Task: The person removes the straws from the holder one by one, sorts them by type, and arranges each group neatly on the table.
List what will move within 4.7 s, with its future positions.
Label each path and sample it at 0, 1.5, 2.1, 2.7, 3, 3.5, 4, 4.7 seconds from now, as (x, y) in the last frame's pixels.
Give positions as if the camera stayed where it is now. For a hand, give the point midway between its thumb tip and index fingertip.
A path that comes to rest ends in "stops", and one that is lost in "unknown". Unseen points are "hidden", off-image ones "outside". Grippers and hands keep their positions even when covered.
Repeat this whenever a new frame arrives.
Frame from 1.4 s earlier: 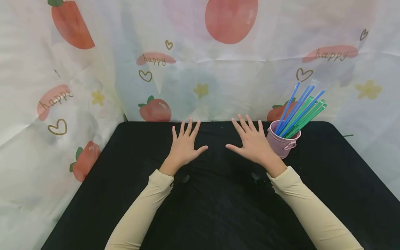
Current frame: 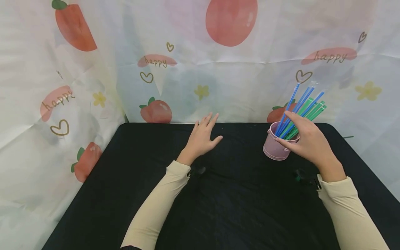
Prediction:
left hand: (227, 125) (251, 116) (263, 113) (276, 113) (280, 113) (283, 116) (288, 116) (292, 115)
right hand: (287, 127) (313, 129) (304, 132) (299, 134) stops

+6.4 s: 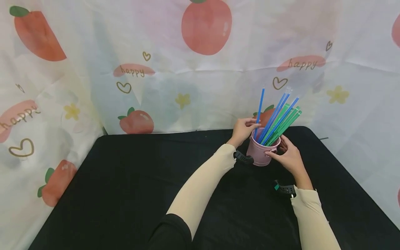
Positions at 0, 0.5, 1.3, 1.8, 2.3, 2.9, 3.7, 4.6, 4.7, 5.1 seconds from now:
blue wrapped straw: (259, 117) (257, 116) (256, 114) (252, 105) (243, 96) (223, 104) (199, 118) (174, 140) (171, 142) (167, 151)
left hand: (267, 123) (265, 123) (265, 118) (262, 107) (252, 97) (233, 106) (209, 118) (183, 135) (181, 137) (176, 145)

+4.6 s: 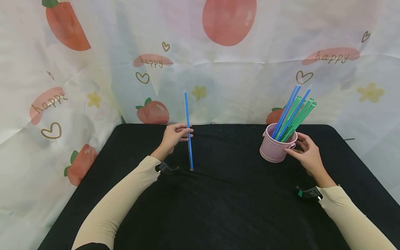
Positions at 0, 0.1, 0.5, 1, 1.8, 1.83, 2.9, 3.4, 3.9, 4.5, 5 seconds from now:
blue wrapped straw: (189, 131) (186, 133) (181, 142) (180, 153) (175, 157) (175, 157) (171, 158) stops
left hand: (198, 127) (196, 129) (190, 137) (189, 146) (184, 150) (184, 150) (180, 152) (179, 152) (176, 149) (180, 141) (188, 137)

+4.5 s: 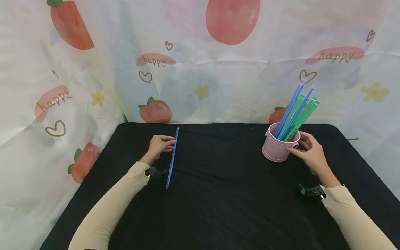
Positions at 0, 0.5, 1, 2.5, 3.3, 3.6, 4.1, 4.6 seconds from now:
left hand: (182, 140) (190, 135) (206, 130) (274, 112) (288, 116) (292, 117) (301, 121) (306, 125)

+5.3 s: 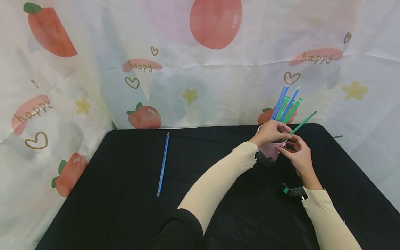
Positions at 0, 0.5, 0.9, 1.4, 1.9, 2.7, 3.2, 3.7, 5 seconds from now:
green wrapped straw: (298, 128) (293, 123) (285, 118) (279, 108) (273, 99) (253, 107) (230, 122) (209, 137) (189, 159)
left hand: (297, 135) (295, 129) (291, 118) (285, 104) (279, 95) (260, 102) (237, 114) (216, 128) (197, 150)

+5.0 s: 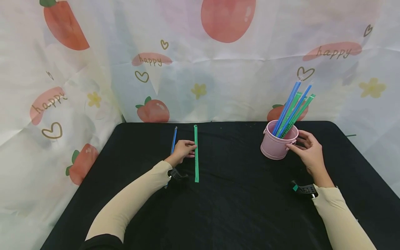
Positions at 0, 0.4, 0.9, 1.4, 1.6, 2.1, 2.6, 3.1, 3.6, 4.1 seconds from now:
left hand: (204, 145) (203, 146) (204, 147) (204, 147) (204, 147) (200, 144) (198, 135) (207, 123) (228, 116) (251, 111)

